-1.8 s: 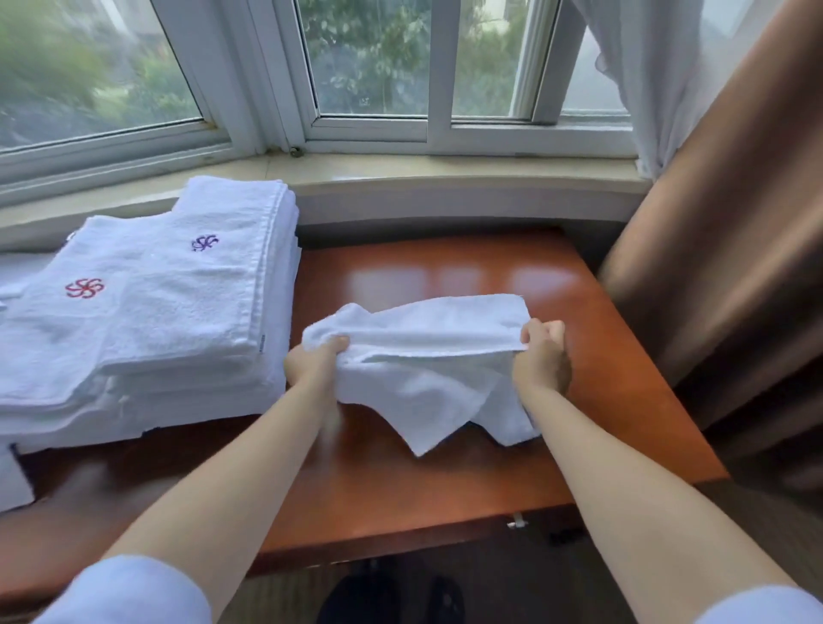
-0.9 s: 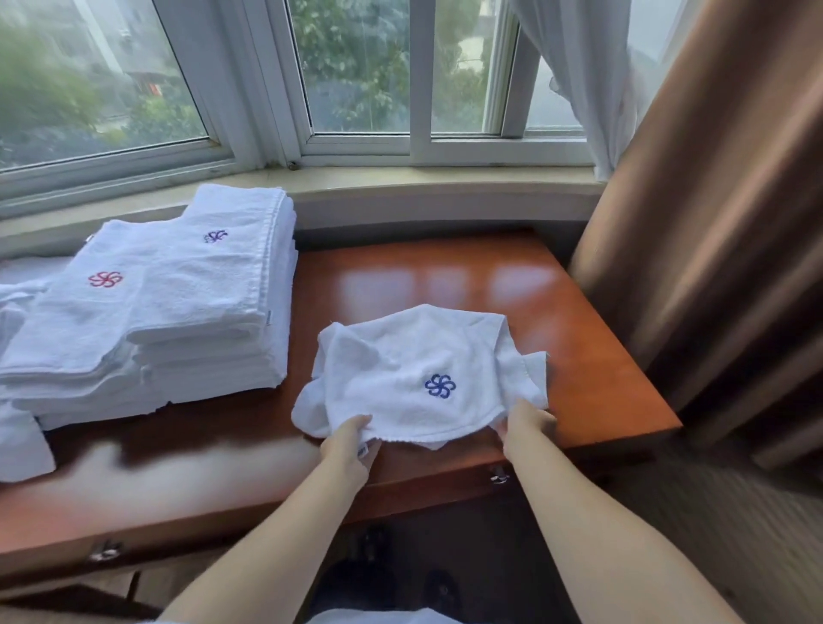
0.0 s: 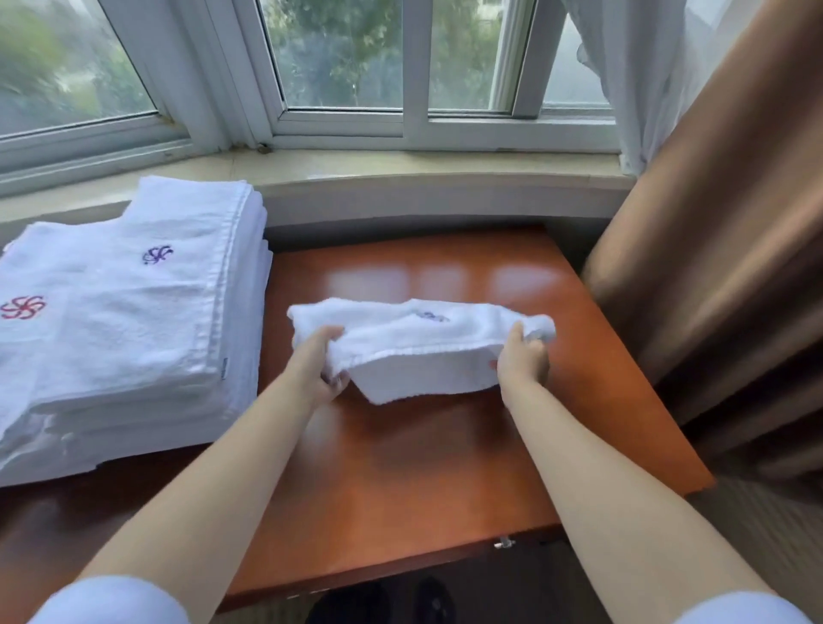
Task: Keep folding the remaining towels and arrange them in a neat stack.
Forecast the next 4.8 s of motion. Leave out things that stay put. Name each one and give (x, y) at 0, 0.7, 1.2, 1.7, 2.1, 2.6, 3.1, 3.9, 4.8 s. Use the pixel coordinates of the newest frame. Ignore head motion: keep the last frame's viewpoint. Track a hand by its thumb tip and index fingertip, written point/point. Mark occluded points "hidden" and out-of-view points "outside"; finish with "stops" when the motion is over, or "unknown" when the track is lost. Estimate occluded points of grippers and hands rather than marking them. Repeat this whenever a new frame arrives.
white towel with blue flower emblem: (422, 340) (407, 379) (405, 397) (398, 408) (406, 313) (384, 359) (371, 265) (389, 312) (406, 369)
left hand: (350, 338)/(348, 337) (321, 448)/(262, 436) (317, 490)/(310, 483) (275, 482)/(276, 484) (274, 338)/(273, 326) (323, 416)/(320, 416) (287, 218)/(296, 188) (312, 361)/(305, 357) (302, 443)/(289, 460)
right hand: (521, 328)/(517, 340) (517, 410)/(504, 413) (507, 442)/(507, 424) (506, 423)/(517, 431) (530, 250)/(506, 246) (444, 391)/(444, 391) (462, 207)/(455, 210) (488, 319)/(486, 313) (521, 386)/(530, 391)

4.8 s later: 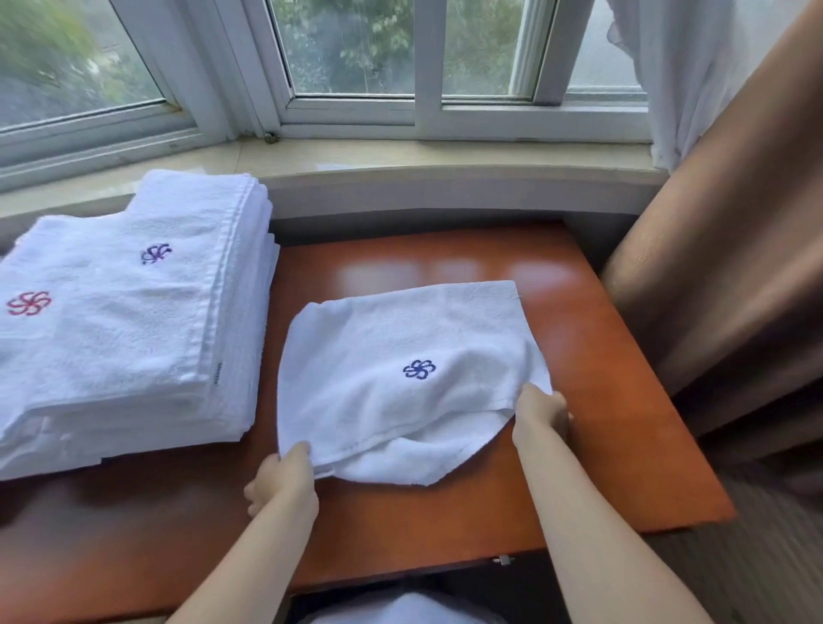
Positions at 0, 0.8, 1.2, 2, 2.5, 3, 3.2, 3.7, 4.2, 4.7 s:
white towel with blue flower emblem: (409, 373) (425, 389) (423, 452) (426, 458) (418, 452) (417, 482) (412, 481) (414, 486) (413, 481) (412, 501)
left hand: (300, 447)/(288, 462) (289, 430)/(290, 440) (259, 468)/(263, 461) (319, 547)/(321, 523) (278, 485)/(274, 481) (276, 542)/(291, 511) (307, 596)/(324, 575) (275, 554)/(283, 570) (258, 561)/(258, 566) (247, 487)/(265, 492)
right hand: (528, 396)/(538, 400) (585, 418)/(570, 417) (608, 444)/(590, 445) (581, 492)/(573, 493) (613, 452)/(594, 443) (582, 508)/(573, 493) (577, 518)/(575, 516) (592, 518)/(588, 517) (597, 524)/(588, 526) (581, 458)/(563, 483)

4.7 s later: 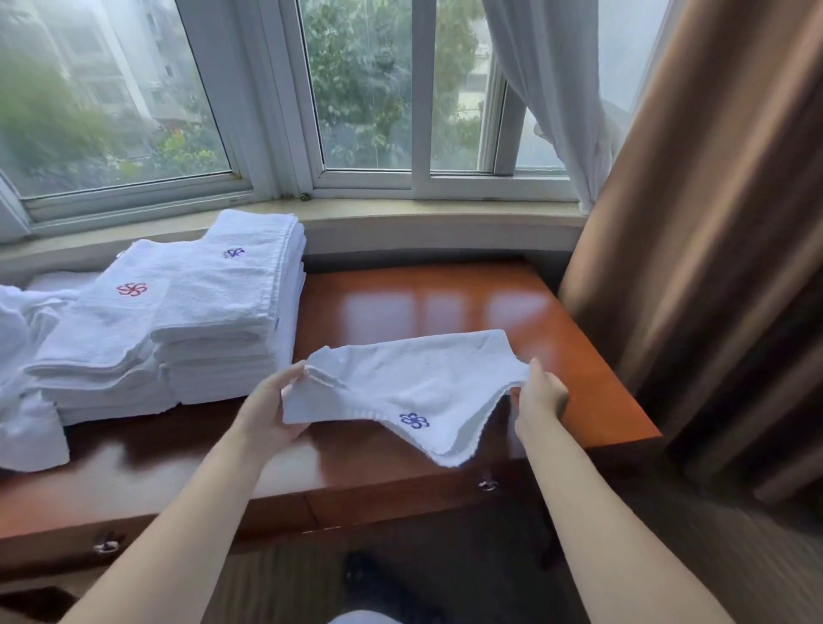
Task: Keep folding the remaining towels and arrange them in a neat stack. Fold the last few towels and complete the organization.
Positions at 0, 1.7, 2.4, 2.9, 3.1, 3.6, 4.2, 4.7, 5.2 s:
white towel with blue flower emblem: (418, 386) (435, 352) (439, 351) (438, 356) (437, 355) (434, 355) (432, 369) (432, 346) (432, 365)
left hand: (309, 366)/(320, 370) (325, 392)/(329, 397) (318, 378)/(320, 384) (322, 411)/(321, 416) (322, 410)/(319, 416) (339, 401)/(335, 407) (317, 425)/(316, 431) (312, 386)/(318, 390) (305, 425)/(318, 423)
right hand: (533, 365)/(522, 379) (556, 383)/(564, 390) (567, 377)/(562, 378) (561, 394)/(555, 400) (567, 382)/(566, 386) (539, 385)/(539, 387) (557, 412)/(558, 416) (552, 362)/(548, 367) (566, 402)/(561, 406)

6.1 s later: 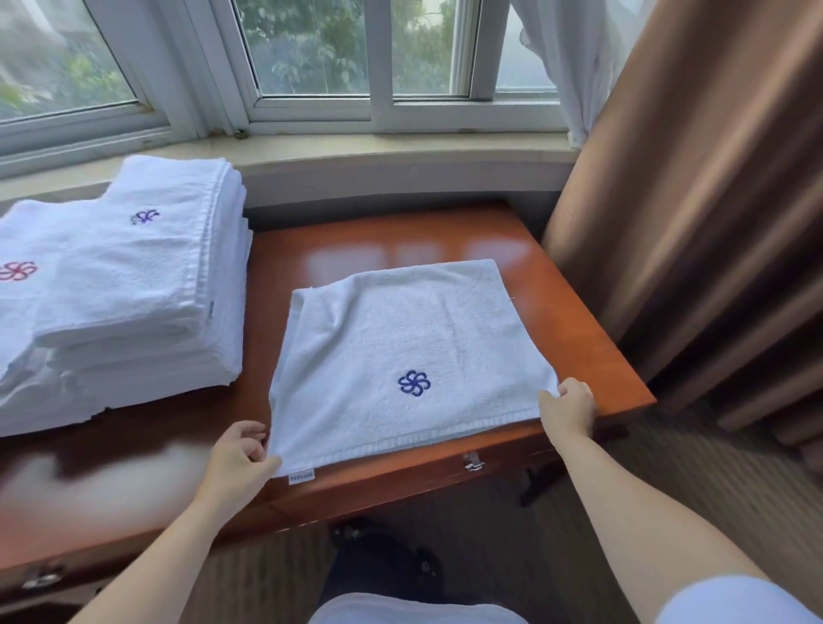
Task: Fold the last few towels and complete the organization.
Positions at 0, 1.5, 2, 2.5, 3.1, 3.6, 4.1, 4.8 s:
white towel with blue flower emblem: (406, 360) (420, 379) (425, 379) (426, 375) (431, 372) (433, 371) (424, 380) (416, 382)
left hand: (271, 465)/(260, 480) (304, 375)/(292, 367) (316, 306)/(307, 322) (305, 308)/(303, 320) (302, 303)/(293, 304) (281, 292)/(270, 288) (285, 308)/(278, 310) (285, 320)/(273, 329)
right hand: (551, 399)/(558, 405) (487, 369)/(479, 354) (407, 332)/(398, 319) (384, 329)/(377, 321) (383, 335)/(377, 327) (382, 334)/(377, 327) (405, 311)/(409, 298) (491, 284)/(499, 272)

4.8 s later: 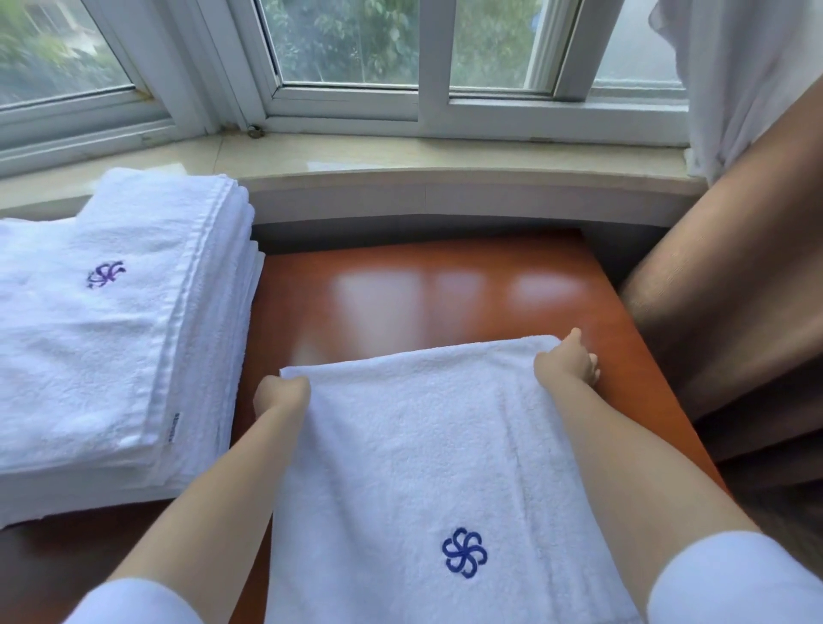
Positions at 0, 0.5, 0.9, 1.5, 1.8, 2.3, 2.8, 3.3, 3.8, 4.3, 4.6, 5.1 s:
white towel with blue flower emblem: (444, 489) (428, 395) (413, 277) (409, 555) (418, 501) (419, 455) (423, 339) (423, 466) stops
left hand: (289, 385)/(276, 390) (266, 286)/(278, 306) (172, 299)/(183, 293) (218, 543)/(238, 537) (244, 444)/(255, 463) (290, 424)/(263, 400) (253, 360)/(253, 360) (262, 521)/(277, 499) (283, 499)/(308, 481) (285, 501)/(307, 489) (308, 529)/(319, 495) (331, 507)/(323, 492)
right hand: (554, 361)/(567, 342) (578, 268)/(573, 256) (670, 250)/(662, 228) (654, 539)/(639, 516) (639, 463)/(626, 436) (555, 403)/(581, 398) (618, 330)/(608, 309) (580, 504)/(578, 484) (487, 482)/(499, 456) (524, 478)/(511, 472) (509, 503)/(508, 496) (524, 494)/(500, 468)

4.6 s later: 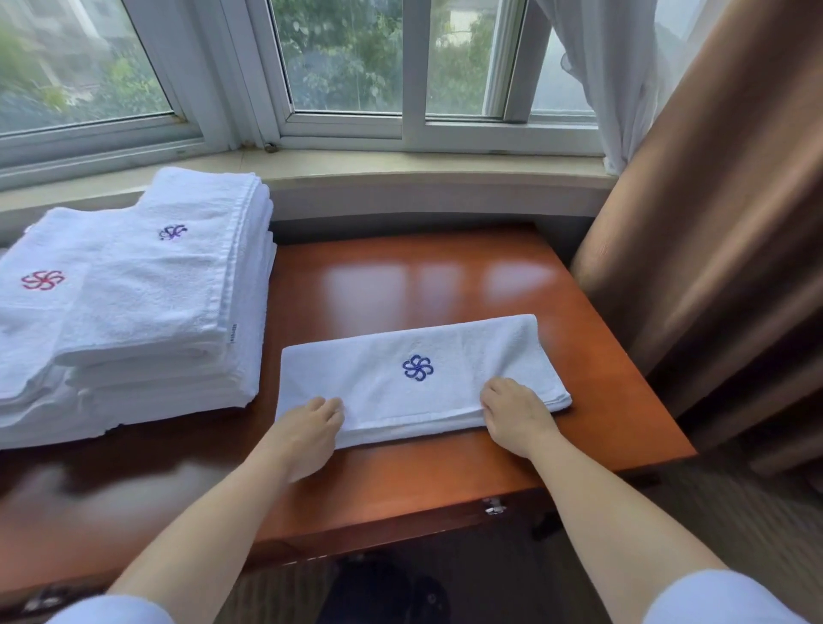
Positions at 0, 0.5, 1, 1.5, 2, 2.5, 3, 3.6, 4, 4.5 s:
white towel with blue flower emblem: (418, 381) (417, 379) (419, 382) (418, 386) (418, 389) (410, 348) (279, 223) outside outside outside
left hand: (328, 434)/(336, 413) (346, 417)/(339, 411) (299, 411)/(311, 411) (324, 442)/(308, 442) (301, 401)/(292, 396) (336, 316)/(330, 322) (151, 178)/(158, 178) outside outside outside
right hand: (488, 404)/(487, 402) (499, 398)/(480, 383) (552, 372)/(538, 358) (545, 391)/(537, 391) (516, 377)/(549, 370) (499, 302)/(501, 297) (387, 162)/(400, 147) (48, 115)/(63, 103) outside outside

